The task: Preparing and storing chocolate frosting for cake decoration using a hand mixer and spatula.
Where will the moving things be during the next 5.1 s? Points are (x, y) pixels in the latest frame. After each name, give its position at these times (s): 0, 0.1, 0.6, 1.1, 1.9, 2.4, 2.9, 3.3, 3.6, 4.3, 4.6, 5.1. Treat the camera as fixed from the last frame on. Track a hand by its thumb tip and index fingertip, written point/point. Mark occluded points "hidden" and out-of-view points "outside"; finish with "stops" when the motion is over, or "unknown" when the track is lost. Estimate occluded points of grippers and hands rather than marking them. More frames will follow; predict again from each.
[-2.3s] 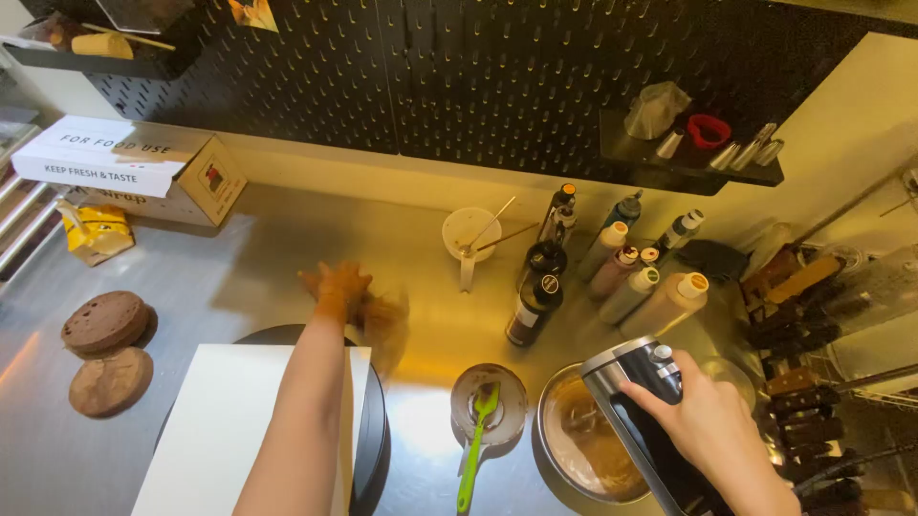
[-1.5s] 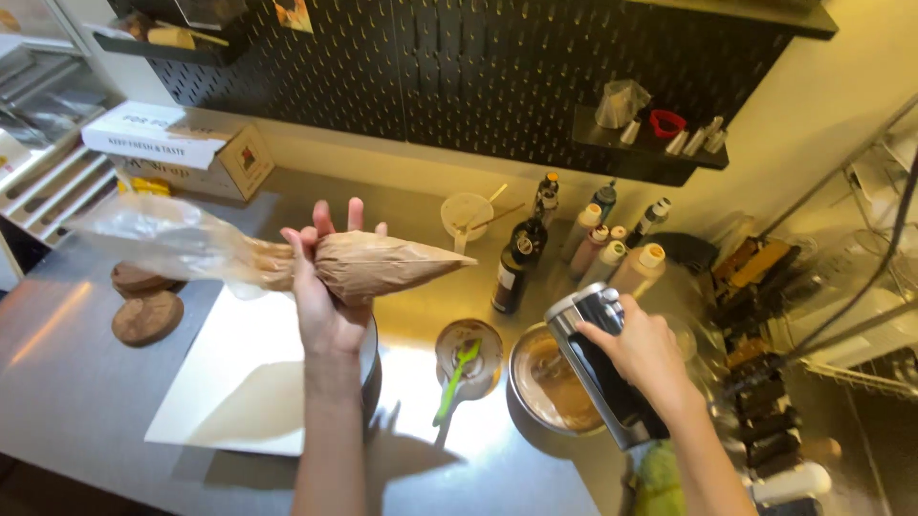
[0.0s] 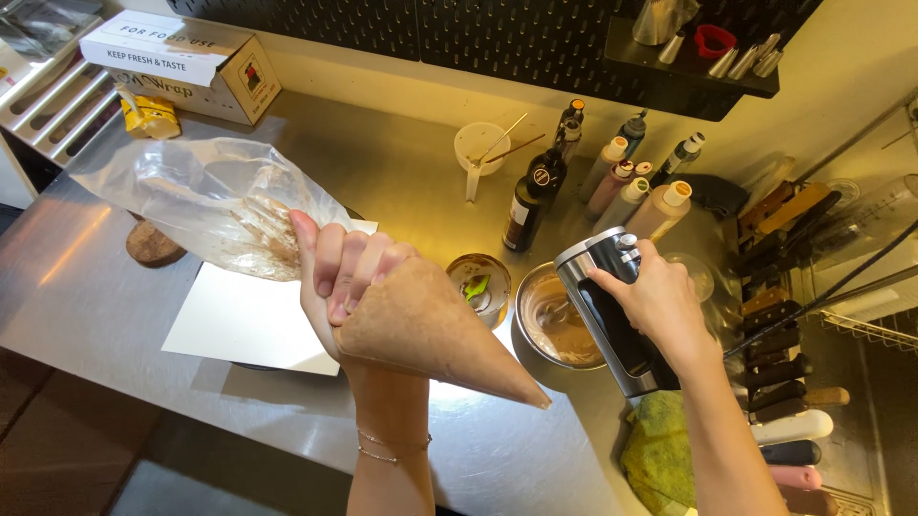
piping bag of chocolate frosting: (380, 304) (381, 305) (368, 319) (305, 263) (399, 231) (389, 173) (417, 215) (446, 192) stops
black and silver hand mixer: (617, 311) (617, 311) (617, 311) (617, 322) (623, 324) (618, 315) (622, 312) (622, 306) (615, 312) (616, 321) (634, 333) (611, 312)
left hand: (295, 215)/(324, 294) (298, 213)/(324, 292) (290, 213)/(312, 302) (281, 254)/(310, 407) (358, 166)/(375, 205) (353, 142)/(371, 159) (376, 155)/(372, 164) (474, 275)/(490, 268) (549, 375)/(552, 373) (543, 360)/(551, 358) (527, 357)/(537, 353) (527, 345)/(538, 357)
right hand: (591, 270)/(634, 250) (590, 271)/(633, 251) (591, 270)/(634, 250) (585, 278)/(635, 257) (594, 282)/(643, 263) (594, 276)/(640, 256) (598, 272)/(643, 255) (594, 266)/(637, 258) (588, 273)/(624, 258) (584, 280)/(621, 267) (601, 293)/(647, 283) (584, 274)/(621, 260)

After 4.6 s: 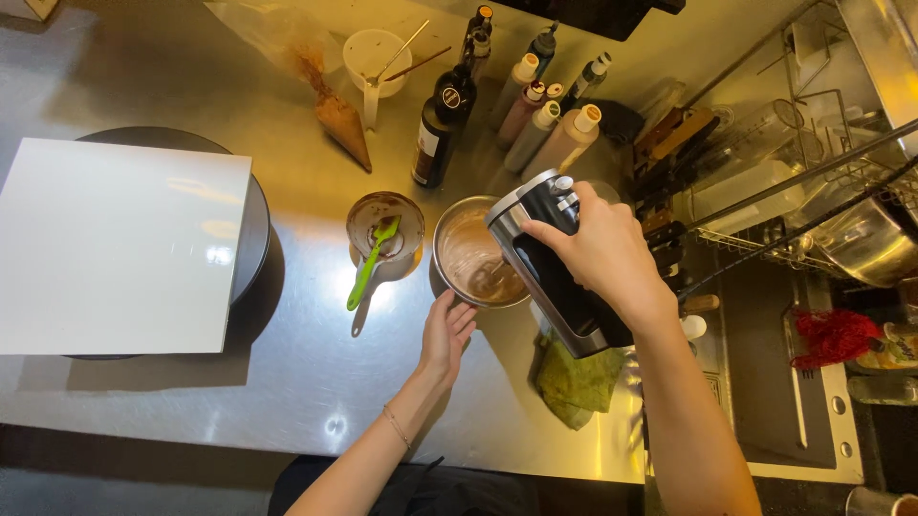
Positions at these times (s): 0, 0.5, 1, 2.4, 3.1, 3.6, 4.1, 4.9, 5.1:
black and silver hand mixer: (556, 264) (533, 243) (552, 254) (552, 246) (562, 258) (542, 260) (556, 259) (546, 243) (556, 251)
right hand: (524, 224)/(567, 210) (505, 204)/(541, 186) (523, 216)/(565, 201) (522, 209)/(558, 187) (529, 223)/(568, 196) (512, 224)/(551, 202) (528, 222)/(571, 196) (519, 208)/(557, 190) (526, 218)/(561, 204)

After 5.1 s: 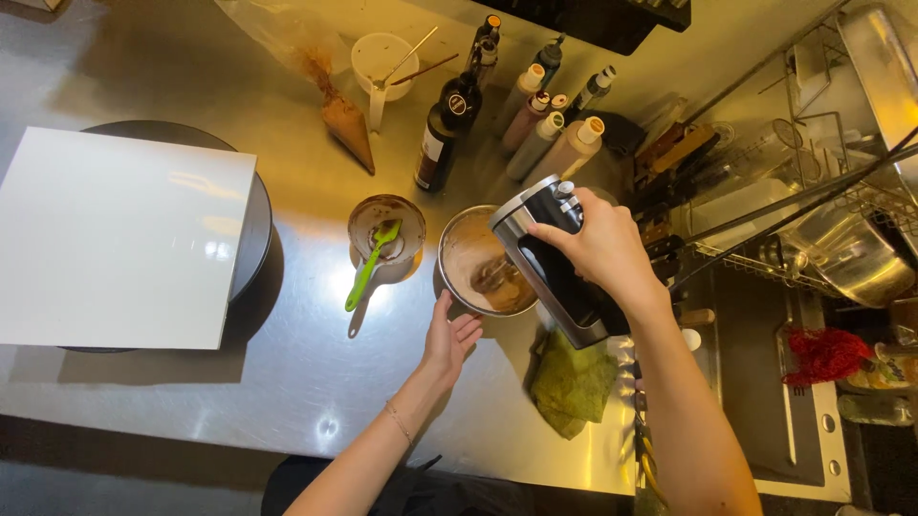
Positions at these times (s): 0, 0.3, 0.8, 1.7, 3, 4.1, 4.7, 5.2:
black and silver hand mixer: (558, 261) (552, 239) (577, 269) (554, 258) (540, 262) (560, 277) (542, 267) (546, 267)
left hand: (444, 295)/(452, 298) (446, 289)/(457, 293) (433, 282)/(443, 279) (437, 286)/(444, 281) (455, 313)/(461, 314) (439, 312)/(435, 297) (448, 308)/(465, 310) (446, 306)/(461, 304)
right hand: (529, 227)/(564, 215) (533, 197)/(566, 189) (548, 231)/(581, 211) (526, 219)/(564, 197) (517, 225)/(551, 210) (534, 243)/(567, 221) (518, 234)/(555, 206) (521, 232)/(555, 218)

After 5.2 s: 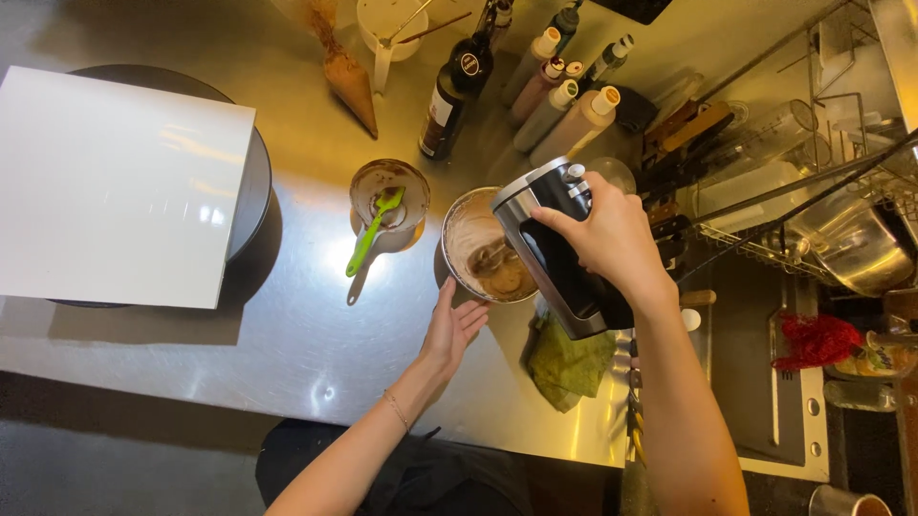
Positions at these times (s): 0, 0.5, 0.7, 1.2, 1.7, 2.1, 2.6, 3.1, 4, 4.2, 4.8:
black and silver hand mixer: (559, 248) (581, 277) (582, 265) (571, 246) (558, 248) (568, 247) (565, 255) (570, 253) (569, 259) (562, 252) (551, 229)
left hand: (449, 283)/(463, 281) (443, 279)/(451, 270) (442, 285)/(448, 278) (441, 283)/(460, 285) (445, 278)/(459, 278) (455, 290)/(457, 290) (432, 276)/(448, 276) (430, 279)/(452, 284) (411, 266)/(435, 262) (420, 273)/(436, 275) (426, 262)/(463, 276)
right hand: (536, 210)/(571, 197) (551, 239)/(593, 222) (559, 228)/(599, 206) (549, 208)/(585, 184) (539, 214)/(574, 192) (546, 212)/(576, 198) (539, 221)/(567, 197) (546, 217)/(582, 201) (539, 227)/(572, 196) (538, 215)/(574, 198) (531, 189)/(569, 168)

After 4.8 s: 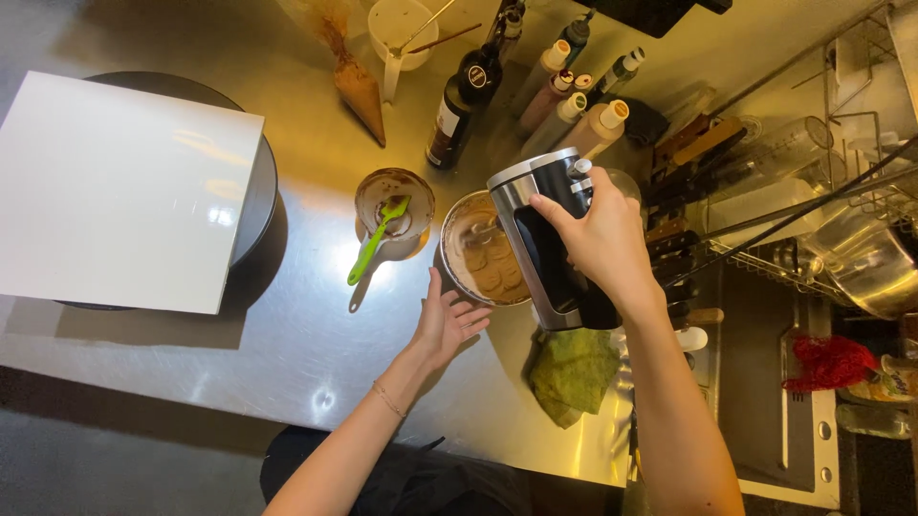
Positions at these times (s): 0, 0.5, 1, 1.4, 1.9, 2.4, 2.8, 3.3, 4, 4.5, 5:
black and silver hand mixer: (554, 239) (565, 267) (556, 241) (567, 248) (562, 251) (568, 257) (566, 249) (574, 270) (553, 260) stops
left hand: (430, 269)/(466, 283) (414, 266)/(451, 277) (427, 269)/(452, 288) (429, 269)/(445, 279) (440, 279)/(463, 284) (421, 277)/(443, 270) (438, 282)/(453, 278) (420, 271)/(439, 260) (431, 283)/(453, 286) (416, 275)/(443, 277) (412, 281)/(436, 289)
right hand: (534, 199)/(573, 178) (540, 230)/(574, 215) (534, 202)/(572, 186) (550, 206)/(588, 194) (542, 214)/(579, 198) (542, 219)/(578, 195) (548, 207)/(580, 197) (547, 235)/(579, 216) (532, 222)/(565, 203) (538, 222)/(573, 203) (535, 218)/(574, 199)

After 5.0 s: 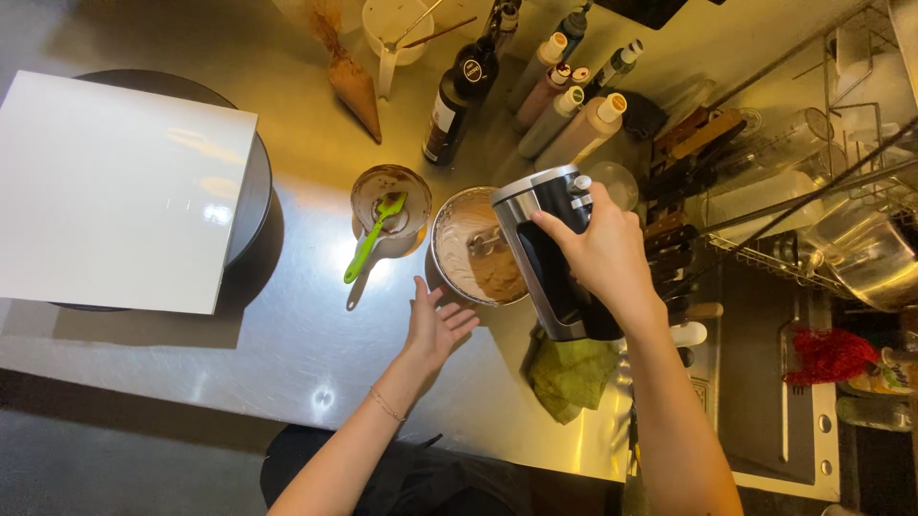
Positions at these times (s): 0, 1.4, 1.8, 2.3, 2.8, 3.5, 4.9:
black and silver hand mixer: (556, 254) (559, 267) (565, 276) (553, 254) (567, 280) (576, 291) (557, 287)
left hand: (414, 278)/(438, 286) (417, 273)/(448, 277) (394, 272)/(426, 274) (419, 273)/(456, 281) (401, 278)/(429, 276) (411, 279)/(452, 287) (450, 290)/(450, 292)
right hand: (537, 214)/(576, 196) (533, 228)/(569, 211) (539, 237)/(575, 217) (532, 213)/(567, 198) (545, 244)/(587, 219) (550, 255)/(583, 228) (533, 257)/(566, 226)

